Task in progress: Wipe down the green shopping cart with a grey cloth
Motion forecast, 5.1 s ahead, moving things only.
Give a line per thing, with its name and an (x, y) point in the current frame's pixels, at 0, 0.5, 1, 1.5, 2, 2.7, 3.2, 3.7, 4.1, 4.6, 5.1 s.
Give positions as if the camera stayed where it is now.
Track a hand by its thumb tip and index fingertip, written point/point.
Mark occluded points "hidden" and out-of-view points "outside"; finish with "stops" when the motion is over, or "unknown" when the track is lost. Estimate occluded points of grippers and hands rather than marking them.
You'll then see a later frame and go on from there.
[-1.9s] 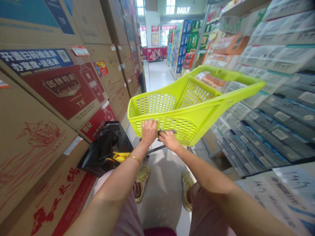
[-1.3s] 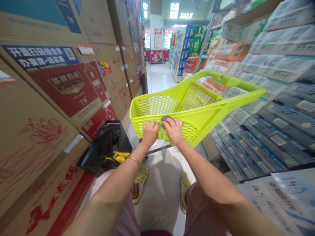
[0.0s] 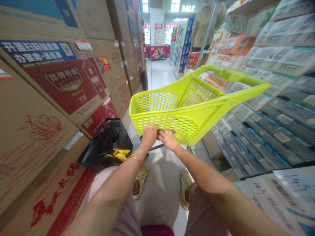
grey cloth: (165, 131) (165, 118) (165, 133) (165, 117) (166, 130) (164, 116) (166, 132) (169, 114) (171, 122) (169, 120) (171, 118)
left hand: (156, 129)/(156, 128) (155, 128)/(156, 129) (154, 128)/(156, 128) (155, 128)/(156, 129) (155, 128)/(156, 129) (155, 128)/(156, 129) (155, 128)/(156, 128) (154, 128)/(156, 129) (162, 127)/(163, 127) (161, 124)/(162, 124) (160, 123)/(161, 123)
right hand: (159, 138)/(158, 138) (165, 122)/(161, 119) (158, 140)/(158, 140) (165, 121)/(161, 118) (159, 137)/(159, 137) (166, 118)/(161, 116) (159, 138)/(159, 138) (171, 117)/(166, 115) (169, 128)/(165, 126) (169, 124)/(165, 122) (167, 124)/(164, 122)

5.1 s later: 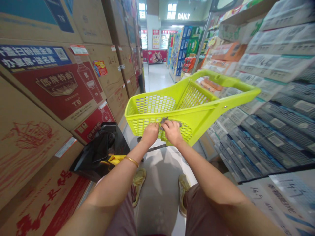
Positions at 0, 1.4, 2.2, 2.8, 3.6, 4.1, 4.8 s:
grey cloth: (167, 123) (168, 130) (168, 121) (167, 123) (167, 130) (168, 116) (166, 126)
right hand: (164, 128)/(161, 126) (163, 136)/(162, 135) (166, 128)/(162, 126) (167, 127)/(162, 124) (162, 136)/(160, 136) (170, 120)/(165, 117) (165, 131)/(162, 129)

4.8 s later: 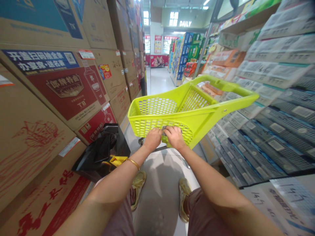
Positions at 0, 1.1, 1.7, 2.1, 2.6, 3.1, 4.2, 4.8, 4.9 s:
grey cloth: (167, 128) (167, 129) (169, 133) (167, 128) (169, 131) (169, 126) (170, 123) (169, 139) (169, 137)
right hand: (166, 134)/(163, 132) (167, 133)/(163, 130) (164, 139)/(163, 138) (166, 132)/(163, 130) (165, 137)/(162, 135) (170, 130)/(166, 127) (171, 127)/(167, 124) (163, 145)/(163, 144) (164, 142)/(163, 141)

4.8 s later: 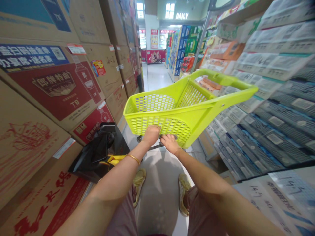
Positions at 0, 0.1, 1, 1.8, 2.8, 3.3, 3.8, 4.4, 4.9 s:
grey cloth: (167, 136) (167, 134) (169, 133) (174, 128) (174, 129) (174, 116) (174, 131) (173, 117) (173, 132)
left hand: (158, 130)/(158, 131) (158, 131)/(158, 131) (158, 131)/(159, 131) (165, 127)/(165, 126) stops
right hand: (162, 143)/(161, 142) (162, 139)/(161, 138) (164, 138)/(162, 138) (169, 135)/(167, 134) (170, 135)/(168, 134) (176, 120)/(171, 116) (168, 137)/(166, 136) (175, 122)/(170, 119) (166, 138)/(165, 137)

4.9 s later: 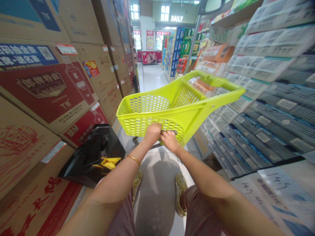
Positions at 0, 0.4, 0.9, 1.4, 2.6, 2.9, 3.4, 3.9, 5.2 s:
grey cloth: (168, 132) (168, 119) (167, 133) (168, 120) (166, 119) (167, 129) (166, 120) (167, 129) (165, 129)
right hand: (161, 139)/(160, 138) (170, 124)/(165, 120) (162, 140)/(160, 139) (169, 124)/(166, 121) (166, 125)/(162, 122) (163, 136)/(161, 135) (166, 125)/(162, 122) (162, 136)/(161, 135) (163, 134)/(161, 133)

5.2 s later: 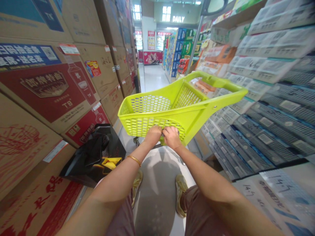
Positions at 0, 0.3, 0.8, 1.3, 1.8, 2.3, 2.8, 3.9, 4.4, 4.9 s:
grey cloth: (166, 130) (165, 124) (168, 132) (166, 124) (168, 136) (168, 124) (174, 120) (171, 127) (173, 128) (171, 126)
left hand: (158, 132)/(159, 132) (157, 131)/(159, 133) (158, 132)/(160, 132) (158, 131)/(159, 132) (158, 132)/(159, 132) (158, 132)/(159, 132) (166, 132)/(166, 131) (163, 130)/(165, 131) stops
right hand: (164, 135)/(162, 134) (164, 129)/(161, 126) (163, 139)/(162, 139) (166, 128)/(163, 126) (164, 142)/(162, 142) (169, 128)/(166, 125) (176, 125)/(172, 122) (171, 130)/(168, 128) (169, 134)/(167, 133) (170, 129)/(168, 127)

